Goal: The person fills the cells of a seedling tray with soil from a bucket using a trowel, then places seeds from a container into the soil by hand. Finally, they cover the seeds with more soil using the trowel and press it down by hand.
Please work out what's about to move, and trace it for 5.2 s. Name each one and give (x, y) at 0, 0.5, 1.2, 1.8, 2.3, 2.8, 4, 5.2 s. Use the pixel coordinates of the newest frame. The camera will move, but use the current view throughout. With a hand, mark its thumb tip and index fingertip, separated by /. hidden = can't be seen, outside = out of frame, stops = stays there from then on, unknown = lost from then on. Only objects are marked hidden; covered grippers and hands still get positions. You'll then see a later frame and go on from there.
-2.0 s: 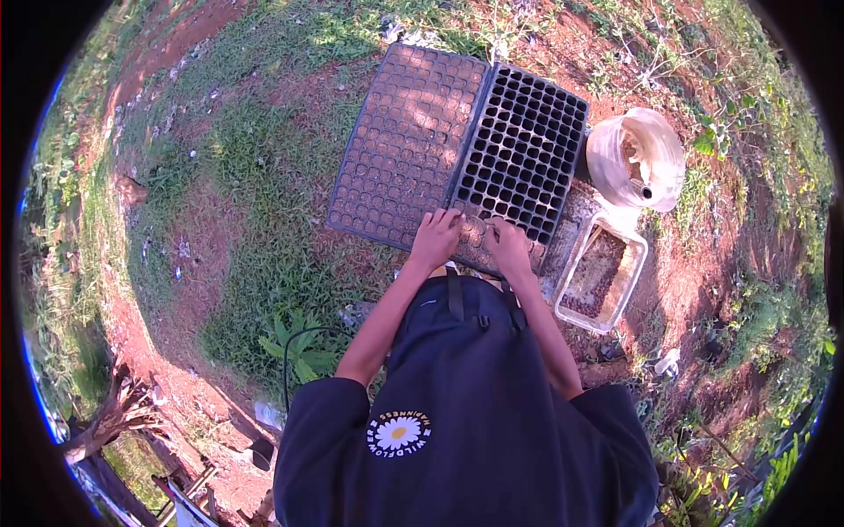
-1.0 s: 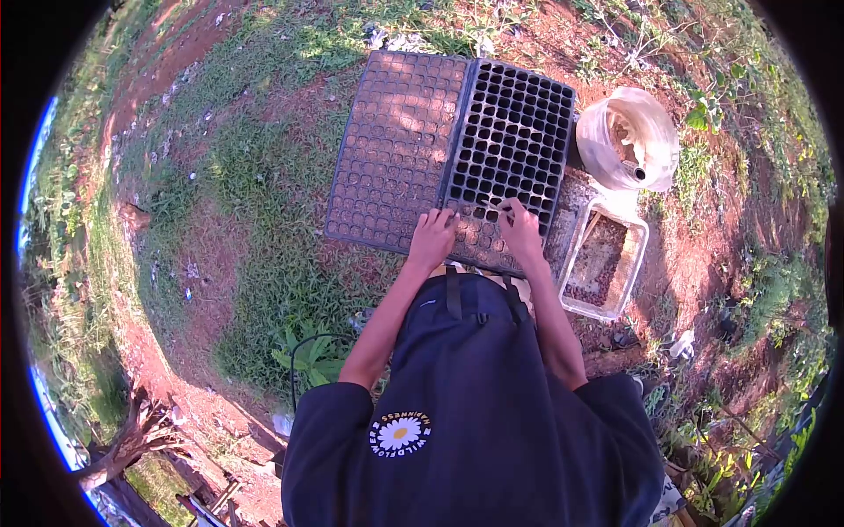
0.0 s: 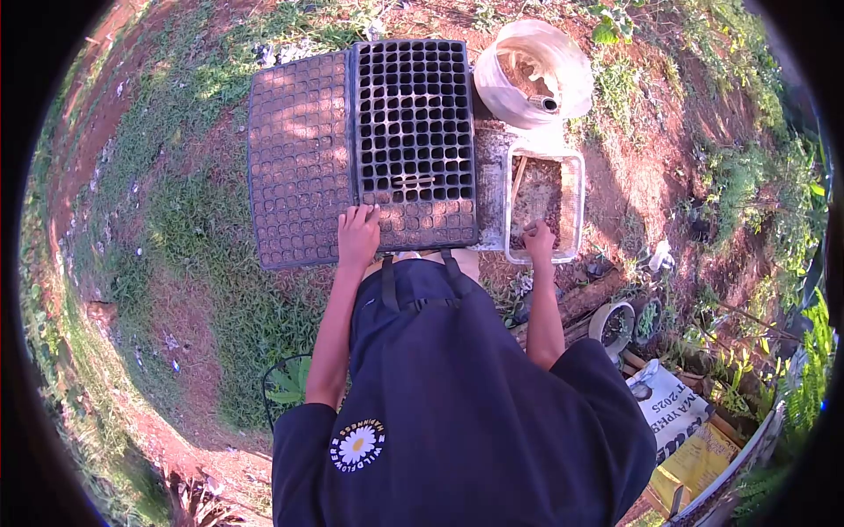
right hand: (523, 234)/(527, 228) (520, 244)/(524, 241) (516, 244)/(521, 241) (453, 210)/(452, 203) (389, 202)/(390, 195) (385, 204)/(387, 198) (383, 203)/(383, 196) (389, 213)/(380, 201)

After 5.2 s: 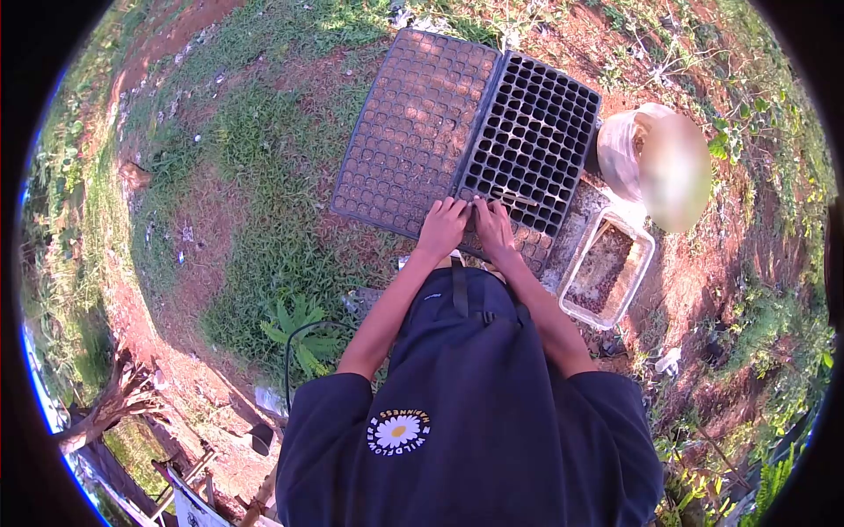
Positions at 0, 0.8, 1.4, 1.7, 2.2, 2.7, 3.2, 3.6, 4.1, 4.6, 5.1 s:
metal garden trowel: (650, 183) (650, 183) (650, 183) (650, 183) (645, 165) (644, 172) (634, 150) (635, 143) (648, 166) (631, 166) (647, 152)
left hand: (461, 222)/(468, 206) (473, 214)/(478, 187) (470, 221)/(476, 200) (472, 221)/(477, 198) (473, 220)/(476, 197) (473, 216)/(477, 197) (469, 214)/(467, 208) (468, 210)/(466, 204) (455, 212)/(453, 206) (465, 209)/(460, 204) (465, 207)/(460, 201)
right hand: (478, 215)/(476, 201) (485, 222)/(494, 195) (487, 224)/(489, 201) (552, 222)/(553, 214) (646, 171)/(650, 172) (649, 182)/(658, 174) (635, 165)/(650, 159) (645, 159)/(652, 158) (653, 181)/(667, 170) (643, 178)/(649, 173) (656, 171)/(662, 166)

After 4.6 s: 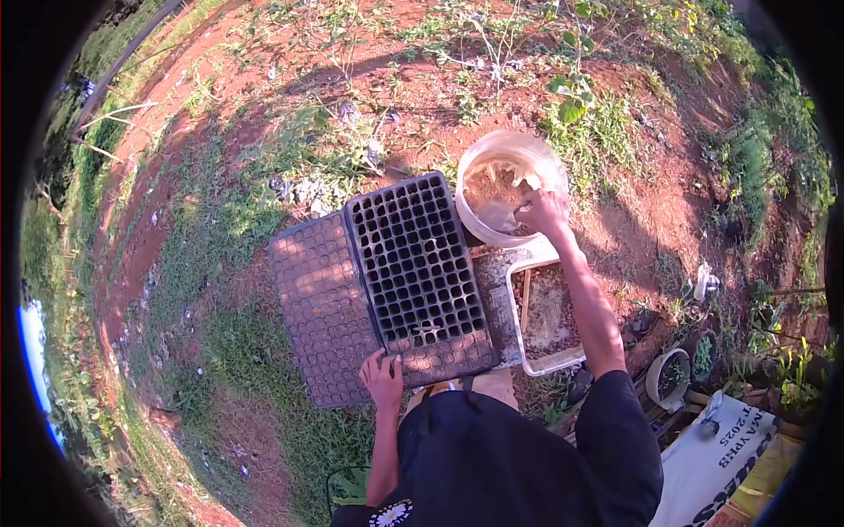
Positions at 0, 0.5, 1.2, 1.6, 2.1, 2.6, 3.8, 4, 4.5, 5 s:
metal garden trowel: (502, 216) (502, 196) (469, 269) (422, 357) (427, 370) (423, 365) (504, 252) (437, 319) (416, 375) (412, 366)
left hand: (397, 361)/(392, 359) (395, 360)/(390, 357) (375, 361)/(370, 353) (379, 360)/(378, 349) (395, 367)/(395, 354) (394, 365)/(394, 353) (387, 374)/(389, 361) (397, 383)/(395, 369) (415, 400)/(411, 387) (416, 401)/(412, 388)
right hand: (520, 217)/(523, 206) (521, 205)/(525, 192) (526, 278)/(523, 255) (467, 362)/(463, 340) (457, 373)/(456, 359) (453, 367)/(453, 353) (550, 273)/(557, 254) (490, 336)/(493, 315) (445, 378)/(445, 361) (442, 368)/(441, 353)

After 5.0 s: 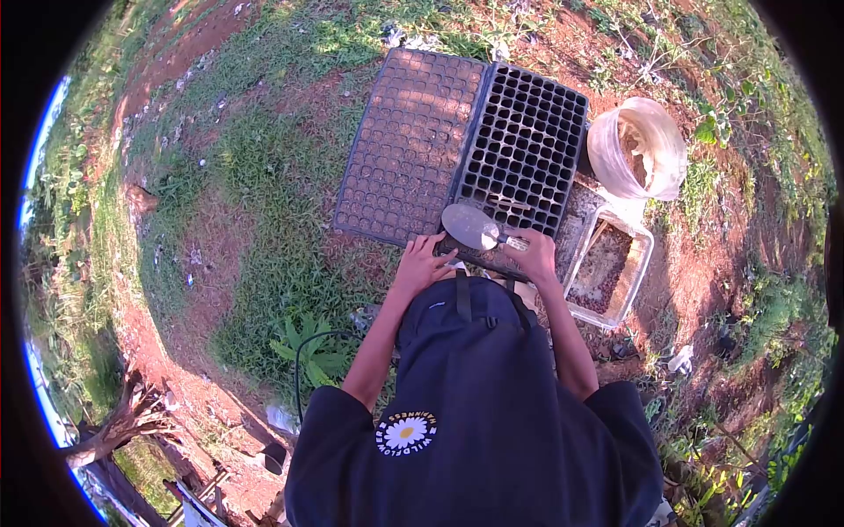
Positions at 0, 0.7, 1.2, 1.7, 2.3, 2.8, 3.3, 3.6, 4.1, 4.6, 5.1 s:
metal garden trowel: (477, 229) (479, 219) (486, 200) (662, 158) (628, 172) (670, 163) (674, 170) (653, 163) (640, 182) (640, 151) (625, 147)
left hand: (451, 269)/(454, 254) (451, 269)/(455, 253) (450, 270)/(455, 254) (460, 251)/(460, 236) (473, 239)/(476, 205) (483, 209)/(481, 178) (612, 129)/(593, 110) (611, 127)/(599, 106) stops
right hand: (505, 248)/(510, 234) (504, 239)/(511, 226) (509, 229)/(519, 219) (655, 185)/(659, 177) (645, 178)/(643, 184) (676, 199)/(671, 179) (677, 200)/(689, 190) (664, 178)/(664, 174) (648, 173)/(654, 172) (660, 155)/(661, 159) (640, 154)/(642, 160)

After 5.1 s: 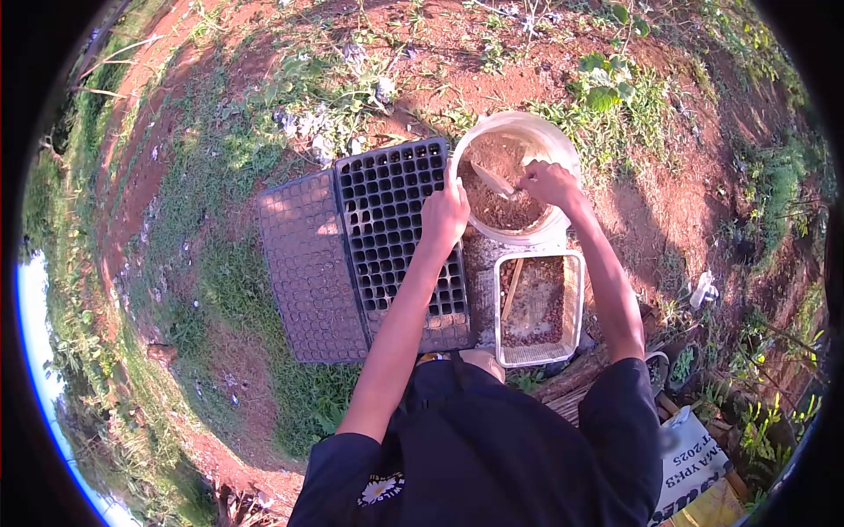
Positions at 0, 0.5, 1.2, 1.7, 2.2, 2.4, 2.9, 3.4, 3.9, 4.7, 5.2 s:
metal garden trowel: (498, 183) (510, 167) (492, 194) (527, 188) (547, 167) (512, 172) (526, 188) (523, 185) (525, 163) (507, 159) (542, 176)
round white plastic soil bucket: (514, 178) (515, 177) (513, 174) (524, 183) (508, 178) (514, 179) (529, 188) (527, 186) (533, 188) (529, 176) (519, 171)
left hand: (460, 184)/(448, 161) (460, 185)/(448, 162) (461, 184)/(451, 165) (475, 156)/(471, 142) (473, 160)/(479, 141) (474, 158)/(480, 140) (480, 156)/(475, 143) (485, 161)/(481, 148) (493, 157)/(492, 144) (477, 144)/(473, 136) (463, 133)/(456, 129)
right hand: (518, 184)/(529, 183) (527, 176)/(539, 183) (510, 199)/(522, 203) (556, 216)/(569, 200) (546, 219)/(566, 199) (519, 213)/(531, 187) (534, 209)/(546, 206) (528, 202)/(540, 194) (517, 198)/(531, 181) (518, 189)/(527, 181) (577, 213)/(579, 200)

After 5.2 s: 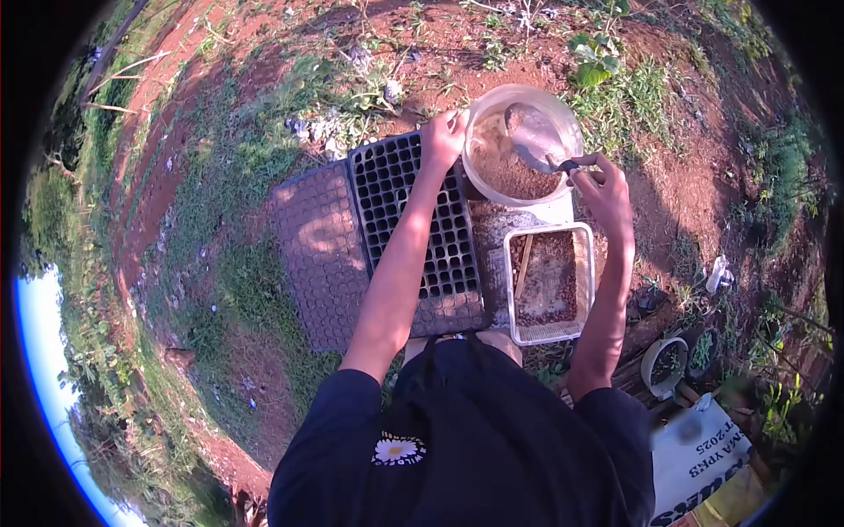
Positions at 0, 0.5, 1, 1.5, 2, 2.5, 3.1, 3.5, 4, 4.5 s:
metal garden trowel: (539, 142) (476, 261) (441, 334) (431, 325) (425, 325) (428, 323) (423, 326) (444, 321) (455, 306) (422, 299)
left hand: (465, 113)/(459, 111) (344, 264)/(353, 251) (398, 326)/(405, 316) (404, 313)/(406, 300) (403, 310)/(403, 298) (403, 309)/(406, 300) (400, 305)/(403, 295) (407, 319)/(395, 295) unknown
right hand: (576, 173)/(577, 163) (530, 296)/(529, 277) (480, 356)/(480, 342) (459, 341)/(459, 329) (453, 337)/(454, 328) (457, 331)/(455, 323) (454, 325)/(453, 325) (472, 336)/(474, 328) (473, 335)/(479, 320) (454, 332)/(448, 312)

